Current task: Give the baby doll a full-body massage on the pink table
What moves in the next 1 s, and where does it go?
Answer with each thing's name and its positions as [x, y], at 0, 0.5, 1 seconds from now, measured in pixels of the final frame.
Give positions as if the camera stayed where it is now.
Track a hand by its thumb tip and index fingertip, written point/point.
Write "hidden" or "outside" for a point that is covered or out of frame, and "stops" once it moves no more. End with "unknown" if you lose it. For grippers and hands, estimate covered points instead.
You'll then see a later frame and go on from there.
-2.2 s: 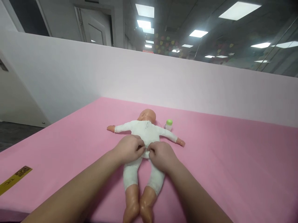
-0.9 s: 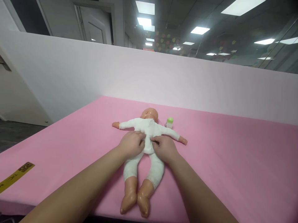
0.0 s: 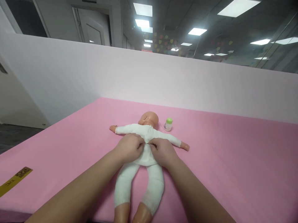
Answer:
left hand: [141, 144]/[140, 148] [142, 142]/[147, 137] [142, 143]/[147, 130]
right hand: [154, 145]/[148, 147] [154, 144]/[149, 138] [153, 145]/[152, 132]

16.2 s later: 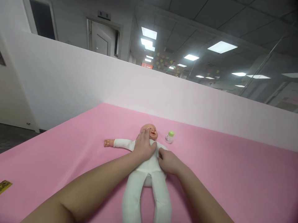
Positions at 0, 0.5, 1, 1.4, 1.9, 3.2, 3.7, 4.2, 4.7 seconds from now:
left hand: [154, 142]/[149, 129] [150, 136]/[144, 127] [149, 126]/[145, 123] [148, 126]/[146, 124] [148, 127]/[147, 123] [149, 127]/[146, 123] [151, 129]/[146, 124] [149, 126]/[147, 124] [149, 129]/[146, 124]
right hand: [159, 159]/[161, 160] [155, 125]/[153, 124] [154, 127]/[153, 125] [155, 128]/[154, 125] [156, 130]/[156, 125] [156, 130]/[155, 124] [153, 129]/[154, 125] [155, 127]/[155, 125] [156, 131]/[156, 125]

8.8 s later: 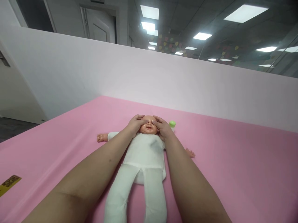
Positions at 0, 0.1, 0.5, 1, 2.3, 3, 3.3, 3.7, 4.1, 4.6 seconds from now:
baby doll in white outfit: [144, 161] [144, 161] [144, 161] [144, 161] [144, 162] [143, 162] [143, 161] [143, 160] [143, 155] [143, 154]
right hand: [153, 121]/[154, 116] [153, 122]/[154, 116] [155, 124]/[155, 116] [151, 121]/[154, 116] [150, 119]/[154, 116] [155, 121]/[155, 116] [155, 122]/[154, 116] [150, 129]/[157, 116] [149, 127]/[158, 115] [153, 124]/[155, 116]

